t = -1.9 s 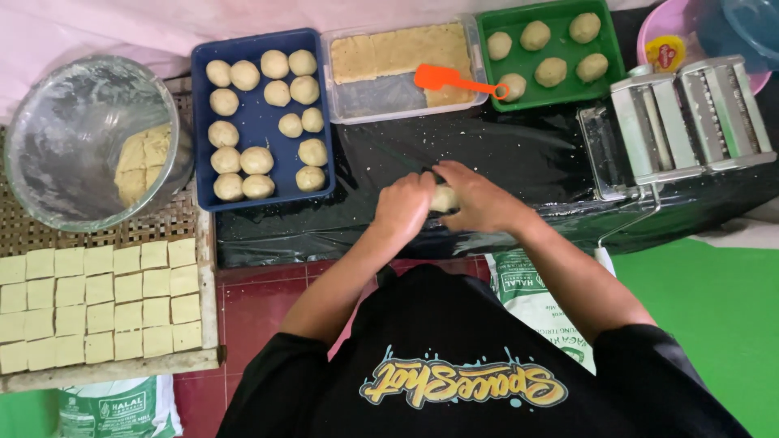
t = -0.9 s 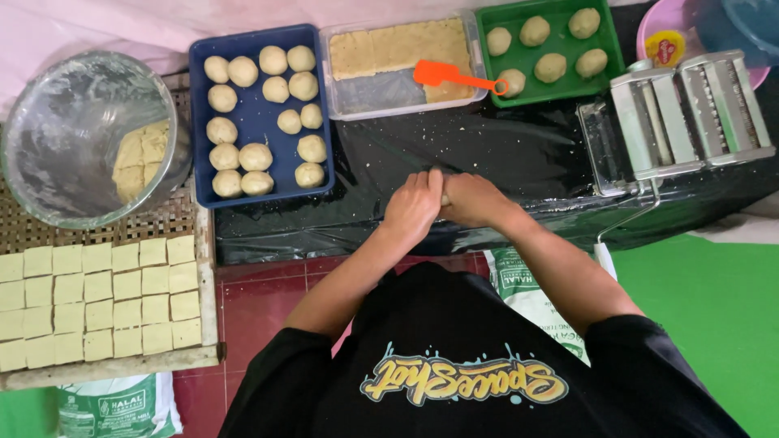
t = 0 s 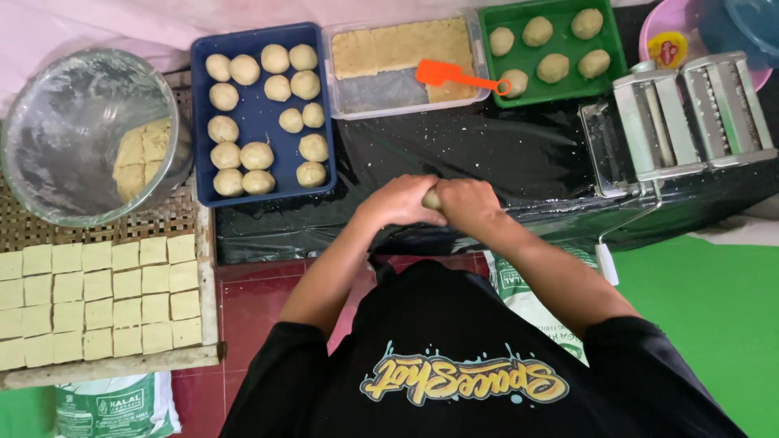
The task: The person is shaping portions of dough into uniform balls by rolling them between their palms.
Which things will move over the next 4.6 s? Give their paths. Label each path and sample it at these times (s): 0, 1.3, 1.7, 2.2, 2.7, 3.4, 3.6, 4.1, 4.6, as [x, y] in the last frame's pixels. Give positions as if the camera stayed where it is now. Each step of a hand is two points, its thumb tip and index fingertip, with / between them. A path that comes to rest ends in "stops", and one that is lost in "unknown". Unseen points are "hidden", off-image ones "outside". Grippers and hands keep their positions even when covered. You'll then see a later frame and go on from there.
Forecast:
pale dough piece: [433, 198] [441, 180] [443, 185] [451, 197] [442, 195] [444, 189] [440, 193] [452, 202] [447, 203]
left hand: [448, 226]/[436, 192] [449, 185]/[433, 152] [455, 217]/[431, 146] [469, 227]/[458, 145] [447, 211]/[445, 132] [446, 188]/[439, 180] [444, 186]/[440, 185] [444, 194]/[449, 166] [441, 220]/[456, 164]
right hand: [441, 202]/[446, 197] [452, 204]/[455, 160] [470, 173]/[461, 148] [460, 157]/[454, 168] [443, 199]/[445, 165] [449, 216]/[445, 148] [443, 199]/[451, 186] [448, 221]/[441, 191] [447, 207]/[457, 183]

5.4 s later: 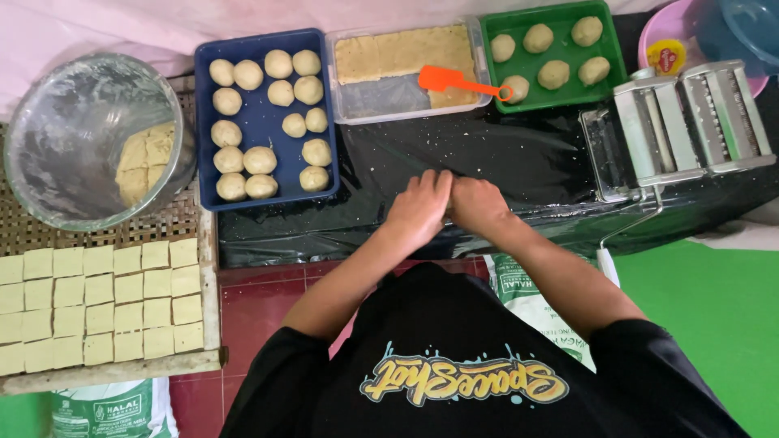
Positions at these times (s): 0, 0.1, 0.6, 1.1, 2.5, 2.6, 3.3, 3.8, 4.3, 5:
pale dough piece: [449, 200] [449, 199] [441, 204] [438, 208] [437, 211] [468, 202] [486, 201] [485, 199] [485, 186] [456, 188]
pale dough piece: hidden hidden hidden hidden hidden [420, 207] hidden hidden hidden [378, 160]
left hand: [436, 222]/[445, 177] [438, 196]/[438, 190] [432, 214]/[438, 188] [432, 217]/[436, 196] [441, 213]/[438, 223] [432, 204]/[438, 208] [413, 154]/[416, 153] [405, 140]/[413, 148] [424, 152]/[416, 130] [452, 168]/[456, 145]
right hand: [450, 204]/[457, 197] [441, 205]/[449, 196] [453, 198]/[452, 195] [447, 209]/[451, 201] [446, 219]/[445, 220] [455, 210]/[455, 212] [485, 175]/[472, 191] [493, 169]/[471, 186] [498, 158]/[477, 167] [503, 162]/[496, 140]

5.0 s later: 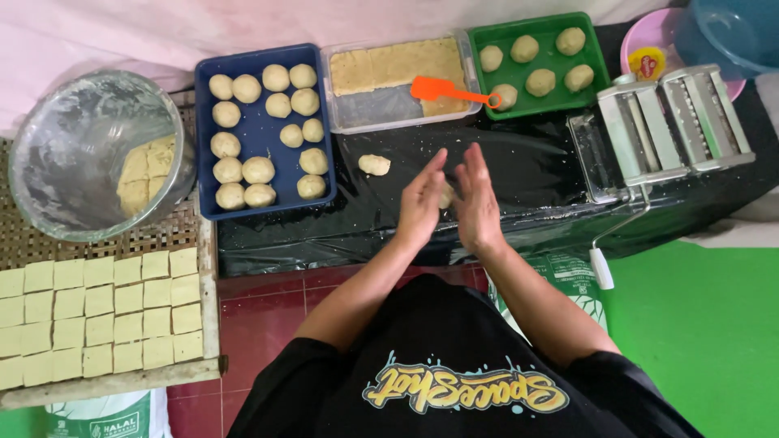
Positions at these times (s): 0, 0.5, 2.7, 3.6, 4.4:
pale dough piece: [446, 195] hidden [407, 221] hidden [410, 174]
left hand: [440, 175]/[443, 153] [440, 172]/[430, 144] [397, 186]/[410, 167] [364, 163]/[386, 146] [383, 148]/[405, 128]
right hand: [488, 168]/[481, 148] [457, 179]/[439, 169] [408, 233]/[395, 181] [374, 202]/[370, 159] [411, 172]/[404, 131]

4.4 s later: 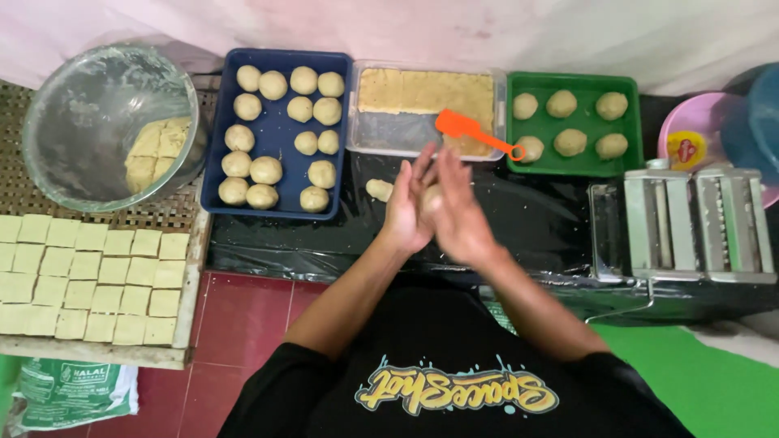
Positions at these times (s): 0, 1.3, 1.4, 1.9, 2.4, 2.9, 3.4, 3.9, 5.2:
pale dough piece: [431, 200] [468, 194] [443, 209] [448, 203] [492, 178] [464, 177] [427, 161] [377, 110] [373, 127]
pale dough piece: [380, 190] [380, 190] [380, 190] [380, 190] [380, 190] [380, 190] [380, 190] [380, 190] [404, 179]
left hand: [408, 165]/[436, 147] [418, 160]/[463, 146] [411, 152]/[449, 135] [415, 144]/[444, 124] [462, 154]/[476, 131] [445, 164]/[450, 149] [396, 192]/[396, 177] [380, 204]/[384, 187] [390, 179]/[396, 173]
right hand: [432, 202]/[434, 158] [469, 189]/[474, 140] [438, 222]/[441, 170] [457, 217]/[448, 162] [522, 143]/[502, 115] [465, 181]/[470, 154] [417, 177]/[416, 150] [374, 129]/[376, 107] [397, 193]/[396, 163]

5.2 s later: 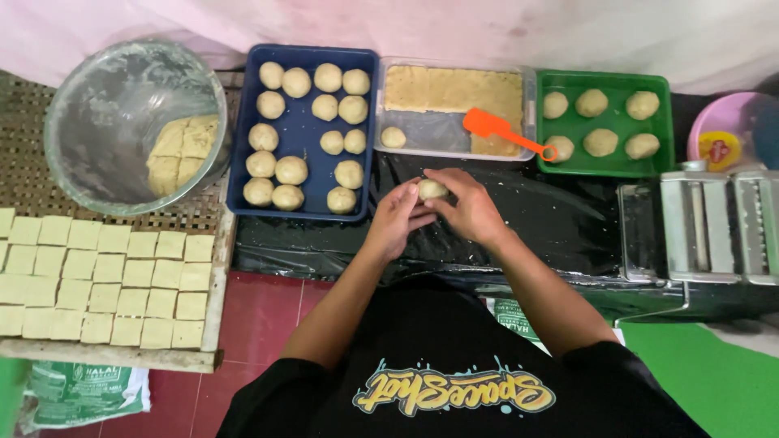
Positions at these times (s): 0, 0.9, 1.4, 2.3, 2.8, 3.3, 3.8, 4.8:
pale dough piece: [432, 190] [477, 199] [488, 203] [498, 205] [498, 203] [504, 211] [510, 219] [517, 209]
left hand: [416, 189]/[420, 181] [474, 213]/[475, 182] [478, 211]/[478, 174] [497, 212]/[499, 180] [500, 209]/[499, 173] [482, 174]/[504, 170] [493, 176]/[509, 157] [488, 169]/[513, 149]
right hand: [424, 204]/[424, 173] [484, 222]/[504, 180] [489, 218]/[503, 193] [500, 211]/[509, 194] [528, 201]/[522, 184] [504, 206]/[506, 190] [524, 195]/[530, 162] [523, 209]/[530, 172]

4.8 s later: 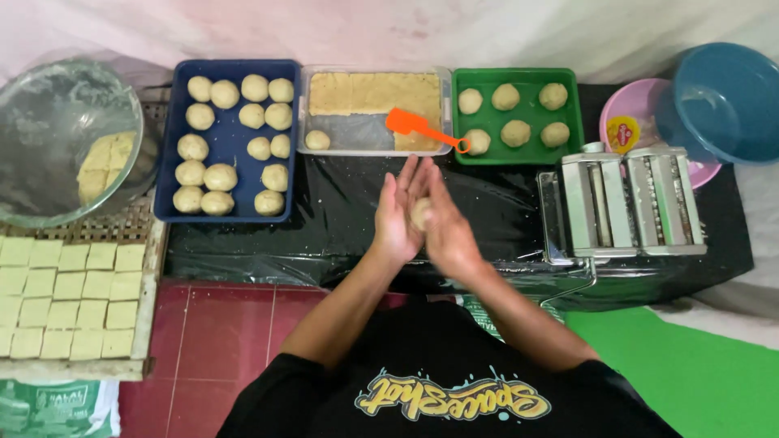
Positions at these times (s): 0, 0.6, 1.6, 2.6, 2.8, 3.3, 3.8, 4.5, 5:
pale dough piece: [422, 214] hidden hidden [331, 217] hidden hidden hidden hidden [327, 213]
left hand: [392, 178]/[420, 158] [383, 199]/[405, 171] [336, 197]/[368, 180] [315, 173]/[356, 166] [320, 179]/[362, 165] [326, 192]/[359, 181] [310, 187]/[356, 178] [305, 174]/[346, 163] [303, 167]/[345, 154]
right hand: [424, 214]/[426, 178] [354, 237]/[354, 187] [324, 205]/[330, 159] [317, 221]/[319, 180] [273, 235]/[275, 184] [274, 227]/[276, 175] [277, 218]/[278, 172] [315, 223]/[320, 186] [316, 218]/[318, 177]

